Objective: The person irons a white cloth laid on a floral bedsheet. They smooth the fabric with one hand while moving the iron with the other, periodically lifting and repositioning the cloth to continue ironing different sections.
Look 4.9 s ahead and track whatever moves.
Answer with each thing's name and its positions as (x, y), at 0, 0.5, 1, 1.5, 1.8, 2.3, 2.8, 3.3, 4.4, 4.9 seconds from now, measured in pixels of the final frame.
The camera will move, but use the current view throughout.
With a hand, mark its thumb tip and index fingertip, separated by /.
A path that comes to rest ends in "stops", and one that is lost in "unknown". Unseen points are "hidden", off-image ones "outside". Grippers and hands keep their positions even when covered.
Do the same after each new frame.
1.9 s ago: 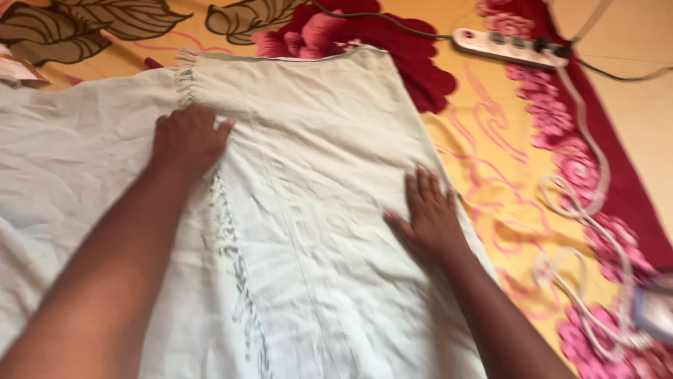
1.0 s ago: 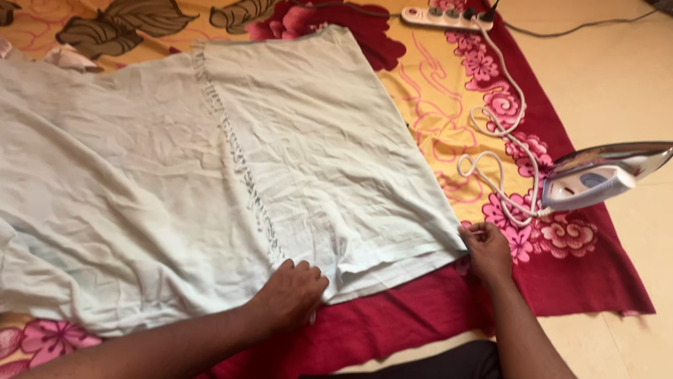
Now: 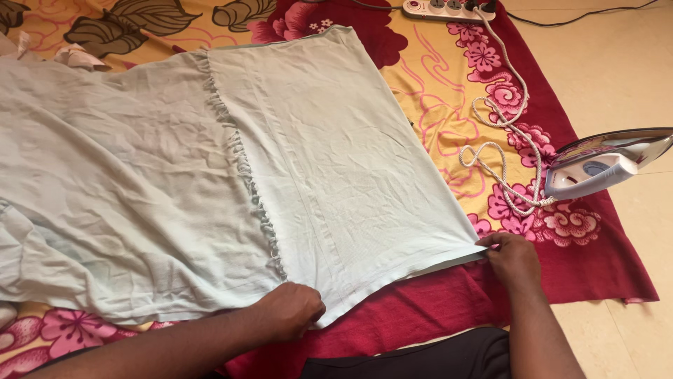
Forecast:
blue and chrome iron: (599, 165) (599, 165) (594, 134) (430, 189) (447, 149) (468, 123) (436, 190) (441, 209) (446, 210) (427, 153)
left hand: (312, 323)/(308, 321) (303, 241)/(282, 185) (294, 267)/(263, 190) (369, 255)/(336, 189) (448, 252)/(426, 227) (536, 278)/(537, 275) (452, 267)/(459, 266) (371, 219)/(339, 179) (354, 221)/(319, 180) (335, 225)/(304, 182)
right hand: (490, 252)/(482, 242) (576, 199)/(603, 203) (612, 128)/(608, 132) (426, 162)/(436, 175) (452, 122)/(455, 142) (460, 112)/(474, 120) (420, 165)/(437, 171) (436, 187)/(453, 200) (444, 188)/(464, 193) (425, 127)/(444, 135)

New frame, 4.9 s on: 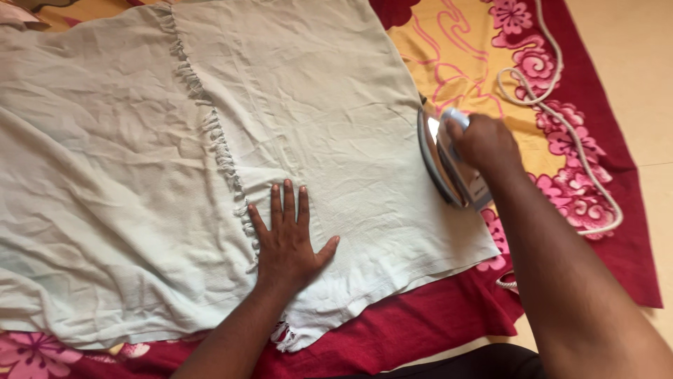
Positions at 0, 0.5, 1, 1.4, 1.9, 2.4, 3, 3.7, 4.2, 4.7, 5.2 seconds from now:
blue and chrome iron: (452, 160) (434, 208) (454, 156) (449, 150) (408, 166) (392, 216) (409, 138) (429, 180) (442, 170) (464, 209) (445, 164)
left hand: (336, 238)/(299, 187) (337, 238)/(301, 186) (299, 233)/(267, 180) (297, 233)/(265, 180) (298, 238)/(268, 183) (297, 236)/(266, 182) (301, 203)/(267, 148) (304, 192)/(282, 140) (305, 194)/(283, 141) (305, 192)/(284, 141) (300, 193)/(280, 142)
right hand: (449, 123)/(468, 131) (422, 188)/(443, 184) (448, 127)/(469, 125) (438, 124)/(458, 125) (395, 140)/(417, 137) (382, 200)/(403, 192) (400, 109)/(420, 106) (421, 154)/(443, 157) (436, 144)/(456, 146) (458, 183)/(479, 185) (438, 137)/(458, 136)

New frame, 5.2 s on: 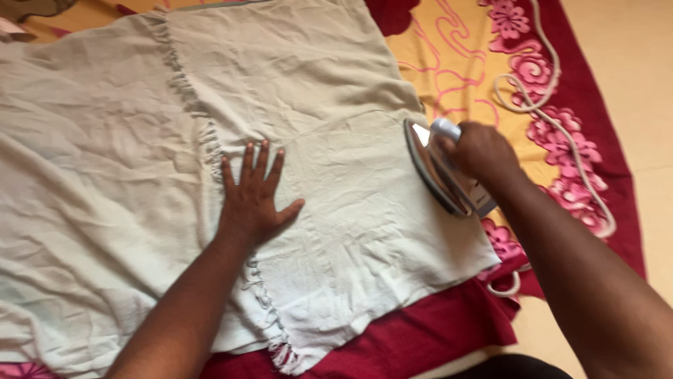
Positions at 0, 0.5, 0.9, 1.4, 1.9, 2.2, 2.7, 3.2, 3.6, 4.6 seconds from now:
white fringed cloth: (219, 179) (219, 179) (248, 188) (248, 201) (224, 182) stops
blue and chrome iron: (447, 168) (521, 211) (621, 169) (626, 168) (460, 181) (422, 151) (416, 138) (438, 177) (409, 115) (441, 172)
left hand: (301, 202)/(279, 150) (391, 247)/(389, 246) (484, 270)/(479, 268) (491, 290)/(489, 290) (360, 203)/(335, 153) stops
right hand: (440, 142)/(459, 140) (524, 183)/(530, 192) (645, 149)/(641, 162) (644, 146)/(644, 149) (455, 149)/(467, 157) (413, 121)/(431, 125) (408, 107)/(425, 109) (431, 148)/(448, 147) (401, 86)/(418, 88) (469, 125)/(457, 129)

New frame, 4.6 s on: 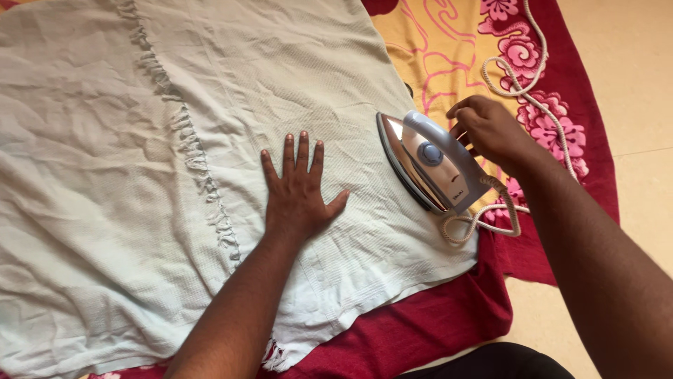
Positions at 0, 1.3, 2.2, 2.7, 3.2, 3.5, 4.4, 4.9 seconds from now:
blue and chrome iron: (431, 163) (419, 145) (419, 145) (419, 147) (418, 146) (413, 153) (388, 158) (383, 150)
left hand: (345, 194)/(317, 141) (345, 195)/(318, 142) (346, 196)/(318, 143) (345, 195)/(317, 143) (346, 186)/(319, 143) (384, 128)/(385, 101) (418, 134)/(385, 129) (401, 128)/(387, 127)
right hand: (461, 114)/(449, 119) (440, 132)/(436, 120) (441, 130)/(437, 119) (438, 132)/(436, 123) (439, 135)/(434, 122) (433, 138)/(427, 128) (445, 155)/(439, 146) (430, 145)/(426, 136)

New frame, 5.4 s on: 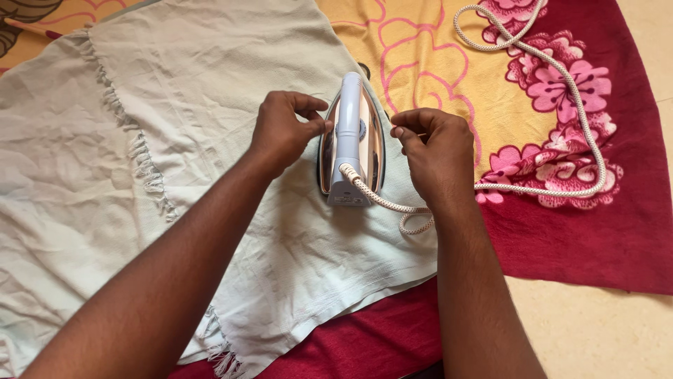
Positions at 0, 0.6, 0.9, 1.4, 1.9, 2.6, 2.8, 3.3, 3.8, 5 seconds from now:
blue and chrome iron: (351, 141) (349, 143) (346, 144) (366, 156) (369, 155) (370, 155) (371, 154) (368, 156) (366, 159) (345, 163)
left hand: (329, 124)/(324, 108) (331, 131)/(329, 104) (332, 121)/(352, 86) (345, 125)/(349, 115) (353, 132)/(347, 122) (354, 142)/(345, 128) (354, 143)/(345, 128) (354, 145)/(344, 128) (348, 142)/(343, 133) (359, 130)/(324, 126)
right hand: (398, 130)/(395, 121) (378, 131)/(385, 125) (328, 160)/(364, 145) (387, 165)/(389, 140) (413, 154)/(402, 127) (415, 147)/(403, 127) (415, 148)/(403, 126) (417, 149)/(403, 126) (419, 152)/(400, 129) (391, 173)/(375, 155)

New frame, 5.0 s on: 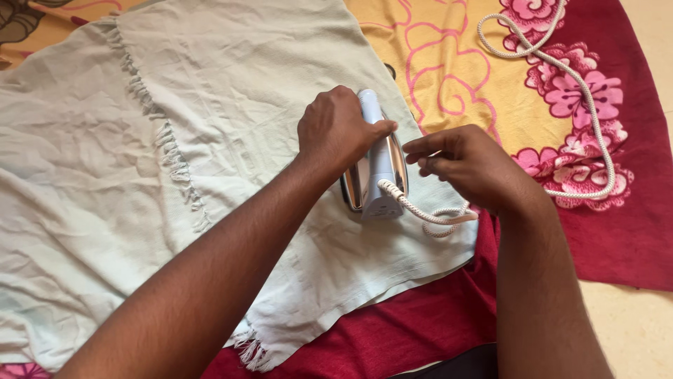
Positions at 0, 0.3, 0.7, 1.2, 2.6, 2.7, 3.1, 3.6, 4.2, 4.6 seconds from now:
left hand: (390, 126)/(355, 120) (385, 130)/(360, 127) (384, 132)/(374, 125) (384, 131)/(376, 123) (359, 142)/(365, 131) (359, 141)/(364, 132) (355, 142)/(362, 130) (361, 148)/(367, 131) (358, 146)/(363, 133) (354, 145)/(365, 132)
right hand: (422, 169)/(405, 151) (426, 152)/(416, 140) (412, 135)/(400, 108) (410, 144)/(390, 113) (411, 145)/(389, 111) (411, 146)/(391, 112) stops

